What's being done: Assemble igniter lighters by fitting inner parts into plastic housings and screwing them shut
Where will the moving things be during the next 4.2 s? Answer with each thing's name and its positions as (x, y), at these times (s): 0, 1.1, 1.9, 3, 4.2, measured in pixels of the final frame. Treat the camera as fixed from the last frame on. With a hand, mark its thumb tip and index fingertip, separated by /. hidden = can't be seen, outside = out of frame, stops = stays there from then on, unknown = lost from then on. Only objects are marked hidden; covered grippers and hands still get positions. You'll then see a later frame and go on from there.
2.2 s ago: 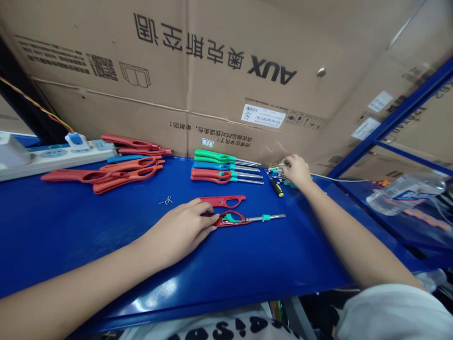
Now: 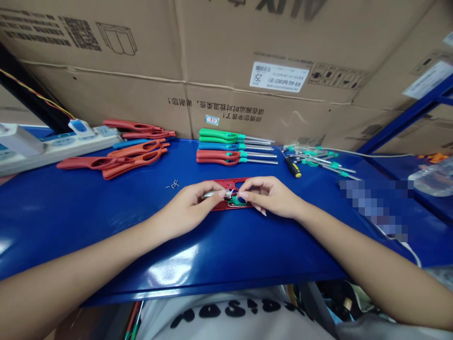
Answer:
left hand: (230, 192)/(230, 199) (231, 195)/(232, 202) (233, 199)/(236, 203) (234, 196)/(237, 199) (234, 201)/(241, 202)

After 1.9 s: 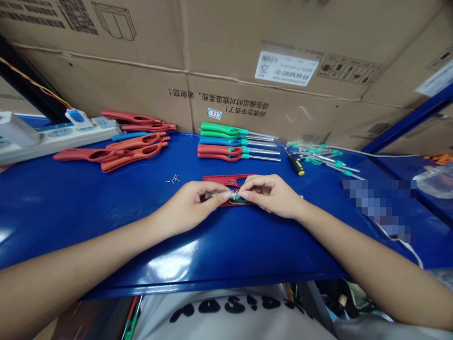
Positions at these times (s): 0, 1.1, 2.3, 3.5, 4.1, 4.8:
left hand: (234, 195)/(237, 199) (235, 193)/(238, 195) (236, 197)/(242, 199) (219, 203)/(223, 203) stops
right hand: (239, 196)/(239, 198) (238, 190)/(241, 195) (238, 192)/(242, 197) (240, 196)/(231, 194) (241, 221)/(224, 206) (241, 219)/(224, 205)

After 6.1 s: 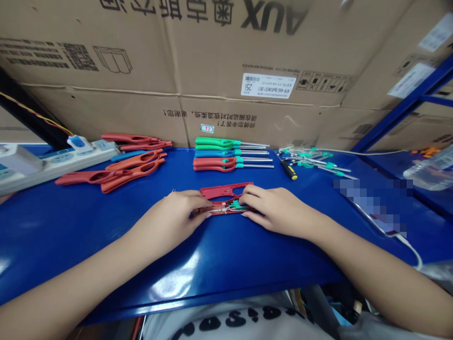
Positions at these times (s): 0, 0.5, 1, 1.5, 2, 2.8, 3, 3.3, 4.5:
red housing cover half: (226, 190) (226, 190) (226, 190) (226, 190) (226, 190) (226, 189) (230, 186) (230, 193) (227, 204)
left hand: (209, 212)/(215, 211) (207, 212)/(213, 213) (206, 213)/(212, 212) (210, 210)/(217, 210) (218, 214)/(226, 206) (220, 222)/(234, 212) (218, 213)/(232, 202) (213, 204)/(226, 191) (213, 213)/(222, 204)
right hand: (246, 213)/(244, 206) (246, 209)/(243, 207) (246, 211)/(246, 211) (247, 208)/(243, 209) (248, 207)/(244, 208) (251, 192)/(247, 191) (251, 184)/(252, 185) (246, 187)/(245, 187) (238, 213)/(235, 199)

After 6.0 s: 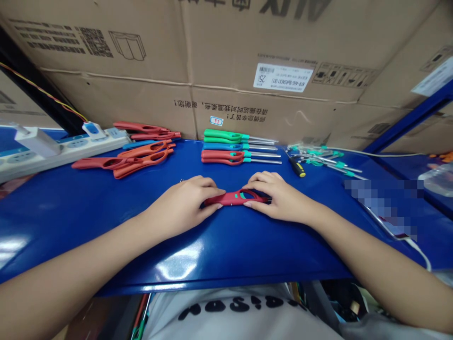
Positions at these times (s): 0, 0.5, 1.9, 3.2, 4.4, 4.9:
red lighter body with metal nozzle: (236, 202) (236, 202) (236, 201) (241, 182) (237, 196) (236, 201)
red housing cover half: (234, 197) (234, 197) (234, 196) (239, 178) (236, 192) (234, 198)
left hand: (220, 203)/(226, 198) (220, 203)/(226, 197) (217, 204)/(225, 193) (222, 189)/(225, 180) (228, 205)/(237, 193) (233, 208)/(236, 203)
right hand: (246, 206)/(241, 194) (247, 205)/(241, 194) (248, 205)/(241, 192) (260, 185)/(259, 179) (255, 199)/(245, 194) (248, 203)/(243, 197)

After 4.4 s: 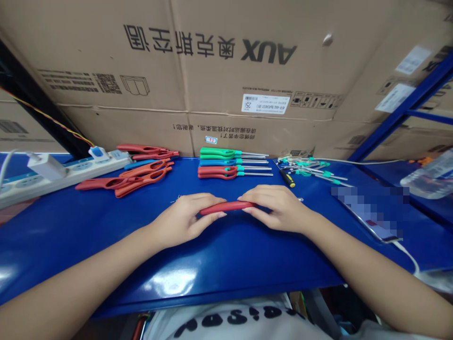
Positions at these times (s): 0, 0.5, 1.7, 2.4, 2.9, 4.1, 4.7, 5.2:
red lighter body with metal nozzle: (229, 208) (230, 213) (219, 204) (223, 207) (225, 208) (236, 225) (245, 222) (245, 222)
red housing cover half: (229, 204) (228, 210) (217, 202) (221, 204) (223, 207) (233, 223) (242, 219) (242, 219)
black and yellow screwdriver: (286, 176) (286, 176) (286, 176) (286, 176) (282, 175) (210, 195) (242, 175) (242, 179)
small metal screw: hidden hidden hidden hidden hidden (178, 197) (207, 178) (210, 184)
left hand: (223, 216)/(230, 206) (228, 220)/(231, 215) (224, 203)/(218, 219) (229, 211)/(228, 216) (220, 216)/(223, 201) (225, 235)/(226, 225) (205, 180)/(214, 183) (211, 183)/(211, 185)
right hand: (247, 210)/(238, 206) (241, 215)/(238, 209) (257, 194)/(252, 192) (248, 204)/(246, 204) (273, 180)/(277, 175) (220, 197)/(213, 192) (257, 175)/(250, 174) (256, 174)/(251, 174)

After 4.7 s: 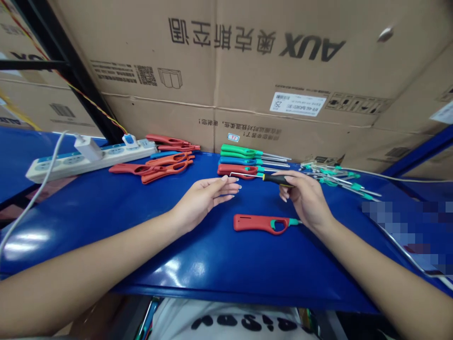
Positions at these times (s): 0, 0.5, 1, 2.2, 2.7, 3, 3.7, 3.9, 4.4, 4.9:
black and yellow screwdriver: (268, 177) (269, 180) (295, 180) (285, 192) (276, 182) (258, 184) (262, 184) (261, 185) (259, 190) (263, 193)
small metal screw: (231, 175) (234, 182) (255, 206) (252, 221) (249, 219) stops
left hand: (229, 177)/(236, 180) (235, 180)/(234, 183) (255, 219)/(253, 221) (254, 226)/(252, 229) (255, 224)/(252, 227) (250, 225)/(250, 230) (244, 232)/(250, 209) (240, 230)/(250, 214) (241, 229)/(251, 218) (244, 231)/(250, 220)
right hand: (284, 178)/(275, 176) (283, 177)/(276, 176) (313, 154)/(297, 171) (296, 169)/(290, 176) (276, 181)/(273, 138) (251, 192)/(257, 142) (252, 189)/(262, 151) (253, 189)/(261, 153) (249, 197)/(253, 158) (247, 204)/(247, 161)

